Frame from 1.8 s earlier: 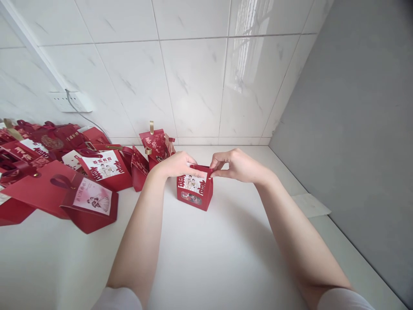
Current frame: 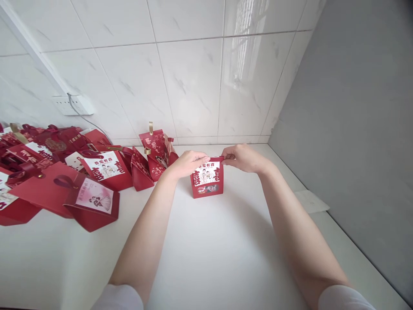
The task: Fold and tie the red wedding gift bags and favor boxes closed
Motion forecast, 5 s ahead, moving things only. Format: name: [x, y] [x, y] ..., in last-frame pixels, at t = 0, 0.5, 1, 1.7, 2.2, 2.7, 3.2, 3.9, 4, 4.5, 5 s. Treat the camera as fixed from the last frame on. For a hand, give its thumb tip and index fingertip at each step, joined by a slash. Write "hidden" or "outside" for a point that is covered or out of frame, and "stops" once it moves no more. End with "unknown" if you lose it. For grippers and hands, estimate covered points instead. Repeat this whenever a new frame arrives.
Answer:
left hand: [212, 159]/[206, 169] [203, 160]/[205, 158] [205, 161]/[204, 165] [203, 161]/[204, 165] [204, 162]/[205, 166] [202, 162]/[204, 166] [203, 161]/[204, 167] [205, 161]/[204, 166] [205, 161]/[203, 166] [205, 161]/[205, 164] [203, 161]/[203, 167]
right hand: [225, 162]/[223, 164] [220, 159]/[216, 157] [213, 162]/[210, 161] [212, 159]/[208, 160] [210, 160]/[207, 159] [211, 163]/[205, 163] [212, 161]/[206, 163] [211, 160]/[206, 163] [211, 160]/[206, 163] [210, 158]/[206, 165] [211, 160]/[202, 164]

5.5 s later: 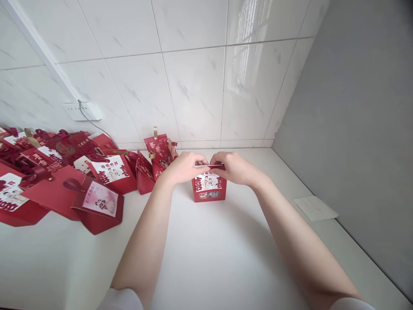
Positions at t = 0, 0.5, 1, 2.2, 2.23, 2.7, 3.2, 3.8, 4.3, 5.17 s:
red favor box with white cartoon couple panel: [209, 183] [214, 177] [236, 168] [209, 187] [210, 187] [223, 186] [226, 188] [225, 192] [224, 194] [180, 223]
left hand: [210, 168]/[210, 170] [206, 159]/[211, 156] [222, 185]/[212, 164] [221, 180]/[214, 148] [220, 179]/[216, 149] [227, 181]/[229, 180] [225, 173]/[224, 170] [225, 175]/[225, 171] [225, 175]/[225, 175] [172, 200]/[171, 191]
right hand: [216, 169]/[215, 170] [216, 160]/[214, 159] [253, 143]/[255, 136] [220, 174]/[213, 166] [220, 175]/[213, 168] [227, 164]/[225, 167] [230, 170]/[232, 175] [227, 170]/[226, 174] [225, 169]/[223, 171] [210, 196]/[203, 195]

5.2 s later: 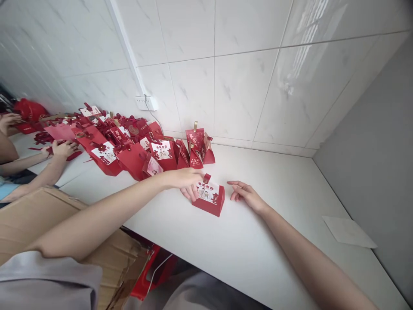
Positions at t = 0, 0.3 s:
red favor box with white cartoon couple panel: [208, 196] [205, 187]
left hand: [207, 179]/[204, 173] [201, 173]/[207, 176]
right hand: [234, 186]/[227, 184] [220, 204]/[210, 201]

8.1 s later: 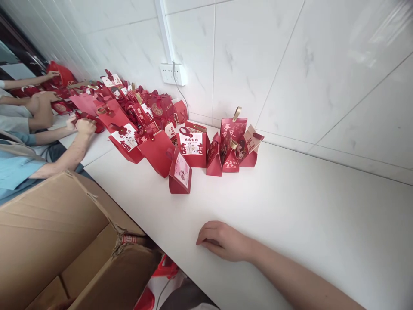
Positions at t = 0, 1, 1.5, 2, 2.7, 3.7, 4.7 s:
plain red favor box with ribbon loop: [158, 153] [158, 153] [156, 147] [297, 224] [349, 245] [319, 214] [312, 219]
right hand: [207, 244]/[199, 248] [207, 249]/[200, 249] [371, 255]/[336, 235] unknown

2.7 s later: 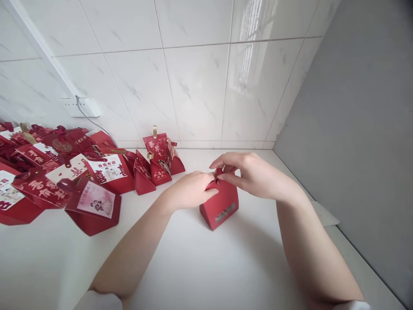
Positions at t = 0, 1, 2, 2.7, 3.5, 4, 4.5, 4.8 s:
plain red favor box with ribbon loop: [219, 203] [206, 191] [204, 197] stops
left hand: [221, 190]/[213, 195] [208, 180]/[201, 182] [199, 181]/[192, 186] [201, 183]/[189, 189] [202, 182]/[198, 185] [201, 177]/[201, 177] [200, 175]/[196, 184] [201, 175]/[194, 183]
right hand: [224, 175]/[212, 174] [223, 174]/[218, 181] [218, 176]/[206, 179] [217, 186]/[203, 187] [218, 186]/[207, 187] [221, 182]/[215, 186] [218, 180]/[204, 184] [218, 184]/[200, 183]

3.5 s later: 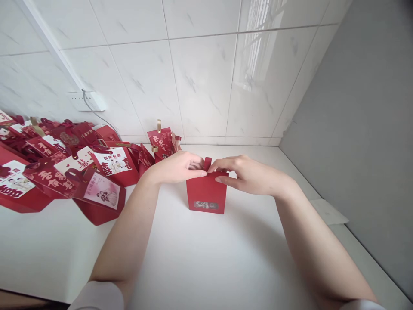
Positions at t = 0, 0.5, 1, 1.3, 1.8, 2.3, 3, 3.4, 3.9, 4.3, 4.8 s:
right hand: [223, 178]/[211, 178] [226, 175]/[219, 178] [223, 172]/[208, 176] [222, 176]/[204, 174] [222, 176]/[209, 178] [222, 177]/[211, 179] [221, 171]/[212, 174] [220, 171]/[212, 176] [211, 171]/[215, 177] [212, 173]/[214, 175] [211, 170]/[210, 174]

